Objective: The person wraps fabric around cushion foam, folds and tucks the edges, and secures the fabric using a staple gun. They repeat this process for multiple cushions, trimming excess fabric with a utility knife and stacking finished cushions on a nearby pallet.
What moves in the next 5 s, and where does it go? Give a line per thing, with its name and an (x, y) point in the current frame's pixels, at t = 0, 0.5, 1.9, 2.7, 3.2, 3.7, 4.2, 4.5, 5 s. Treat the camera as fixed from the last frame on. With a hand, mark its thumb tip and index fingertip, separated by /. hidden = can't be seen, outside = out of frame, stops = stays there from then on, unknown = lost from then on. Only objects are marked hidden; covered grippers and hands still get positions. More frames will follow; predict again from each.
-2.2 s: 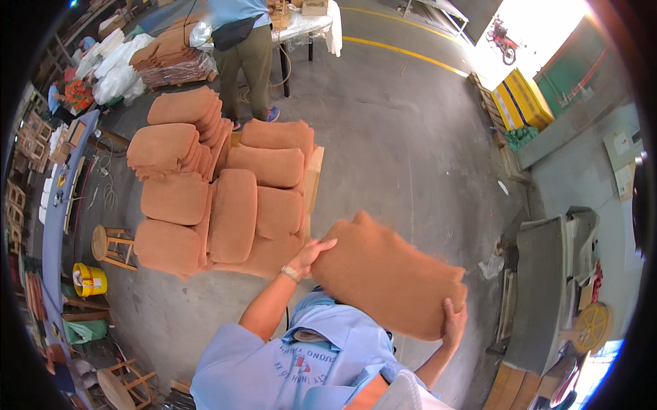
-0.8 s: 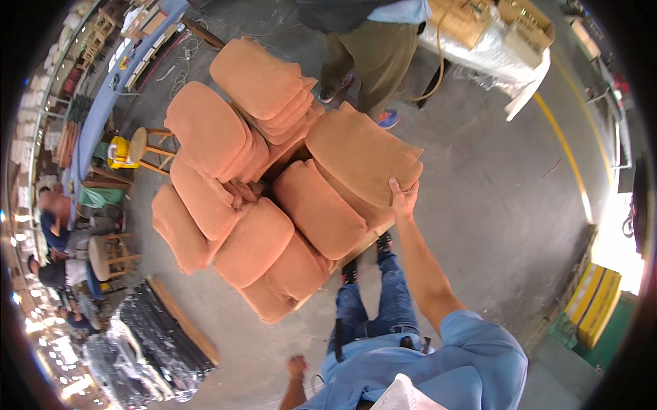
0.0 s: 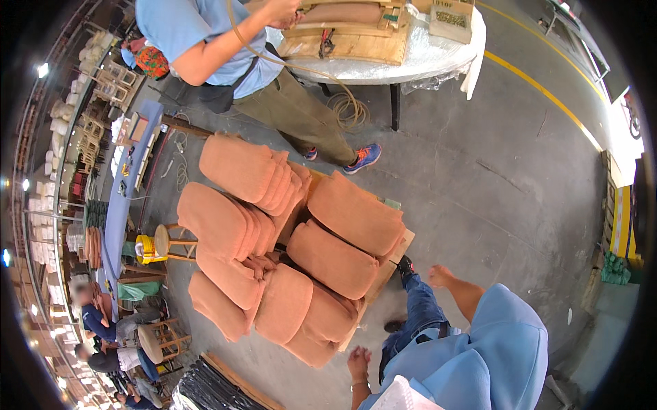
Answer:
left hand: (362, 349)/(360, 345) (371, 380)/(368, 377) (278, 393)/(283, 392) (188, 325)/(190, 323) (183, 309)/(187, 311) (148, 285)/(151, 285) (140, 279)/(143, 279) (109, 265)/(111, 265) (95, 238)/(93, 237)
right hand: (429, 280)/(428, 280) (376, 293)/(374, 287) (254, 346)/(256, 345) (213, 290)/(215, 290) (106, 262)/(106, 260) (68, 259)/(65, 259) (73, 233)/(71, 232) (111, 232)/(111, 227) (119, 235)/(120, 229)

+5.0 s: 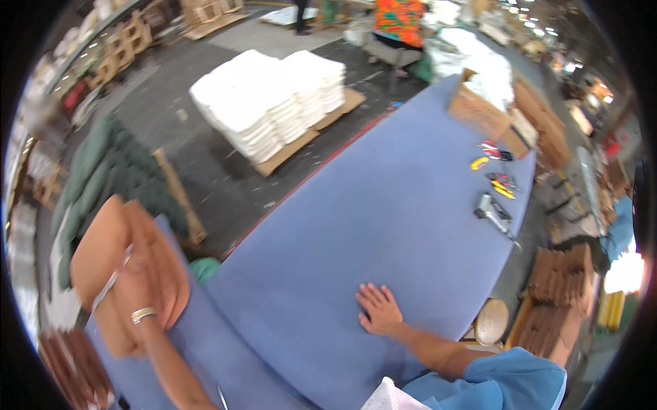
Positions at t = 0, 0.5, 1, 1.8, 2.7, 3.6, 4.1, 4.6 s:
tan cushion with an open fabric edge: (101, 251) (102, 248) (80, 320) (501, 272) (550, 301) (538, 213) (549, 157) (531, 231)
left hand: (139, 262)/(129, 256) (120, 243)/(105, 241) unknown
right hand: (362, 314)/(357, 294) (366, 316)/(362, 295) (357, 311)/(353, 290) (494, 236)/(488, 235) (536, 258)/(520, 253) (509, 148)/(485, 157) (485, 119)/(475, 142) (447, 185)/(439, 206)

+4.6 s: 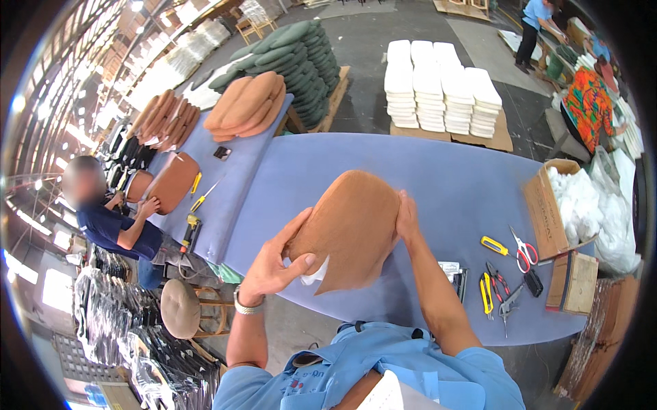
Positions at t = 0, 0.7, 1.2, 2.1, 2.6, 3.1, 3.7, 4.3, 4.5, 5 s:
tan cushion with an open fabric edge: (347, 231) (319, 272) (329, 288) (361, 259) (367, 261) (377, 267) (381, 241) (416, 217) (413, 234) (376, 242)
left hand: (314, 256)/(307, 212) (277, 249)/(266, 248) (267, 303)/(263, 298) outside unknown
right hand: (401, 190)/(388, 202) (359, 221)/(357, 230) (397, 220)/(380, 228) (346, 213)/(359, 218) (366, 217)/(377, 221) (390, 230)/(396, 232) (396, 180)/(395, 187) (452, 149)/(441, 161) (464, 173)/(451, 183) (481, 174)/(458, 182)

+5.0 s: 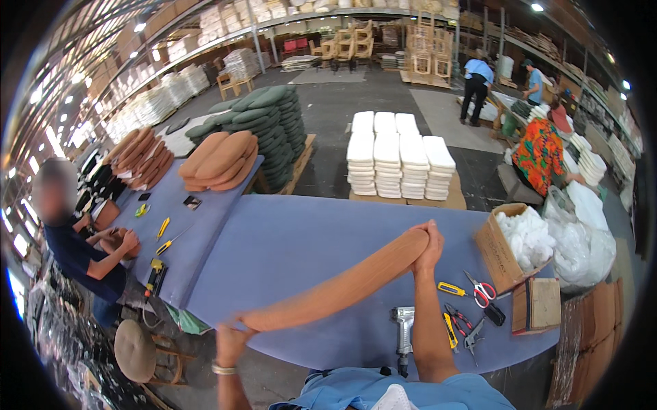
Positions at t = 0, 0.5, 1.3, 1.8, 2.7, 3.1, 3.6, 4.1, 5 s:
tan cushion with an open fabric edge: (339, 287) (300, 300) (343, 259) (351, 261) (325, 325) (335, 330) (340, 344) (354, 341) (339, 302)
left hand: (260, 331)/(249, 318) (289, 248)/(283, 233) (354, 281)/(322, 252) (368, 306)/(332, 269) (313, 284)/(312, 296) (333, 296)/(329, 305) (378, 299)/(378, 284) (376, 286)/(378, 279) (313, 279)/(323, 265)
right hand: (430, 223)/(410, 232) (291, 229)/(278, 228) (348, 205)/(333, 215) (354, 193)/(338, 210) (356, 243)/(346, 258) (355, 287)/(359, 274) (382, 292)/(383, 286) (380, 289)/(380, 285) (335, 259)/(337, 259)

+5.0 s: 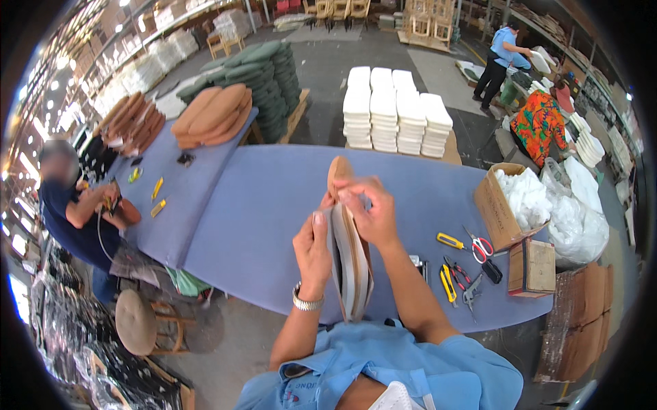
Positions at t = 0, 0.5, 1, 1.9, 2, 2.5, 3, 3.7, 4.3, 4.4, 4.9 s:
tan cushion with an open fabric edge: (347, 241) (346, 235) (333, 236) (291, 234) (302, 239) (310, 236) (305, 233) (295, 205) (296, 197) stops
left hand: (320, 216)/(330, 203) (328, 218)/(334, 199) (316, 192)/(318, 177) (298, 151)/(311, 170) (302, 159)/(314, 177) (309, 174)/(319, 185) (324, 177)/(324, 189) (296, 178)/(296, 173) (294, 186)/(298, 183) (294, 189)/(298, 185) (292, 170)/(304, 170)
right hand: (343, 195)/(345, 195) (352, 188)/(347, 192) (329, 163)/(327, 169) (303, 159)/(302, 165) (311, 163)/(310, 169) (318, 172)/(322, 175) (315, 169)/(319, 175) (309, 171)/(307, 175) (311, 175)/(308, 181) stops

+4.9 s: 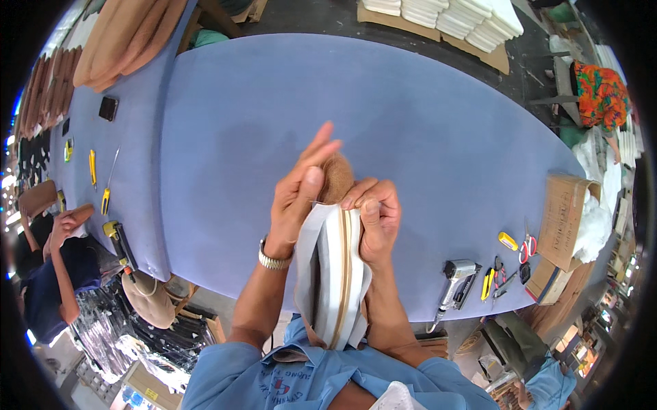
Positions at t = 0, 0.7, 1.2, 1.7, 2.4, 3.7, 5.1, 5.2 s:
tan cushion with an open fabric edge: (335, 254) (350, 255) (349, 255) (346, 255) (346, 251) (348, 247) outside outside
silver pneumatic staple gun: (459, 284) (459, 284) (466, 276) (419, 243) (416, 224) (410, 219) outside outside
left hand: (314, 170)/(339, 149) (362, 183)/(362, 140) (373, 192)/(366, 138) (377, 205)/(372, 142) (379, 205)/(379, 141) (404, 143)/(382, 168) outside outside
right hand: (370, 204)/(361, 206) (462, 273)/(474, 267) (459, 272)/(471, 261) (423, 261)/(411, 193) (428, 257)/(402, 183) (412, 239)/(390, 170) (512, 345)/(529, 315) (526, 394)/(553, 368)

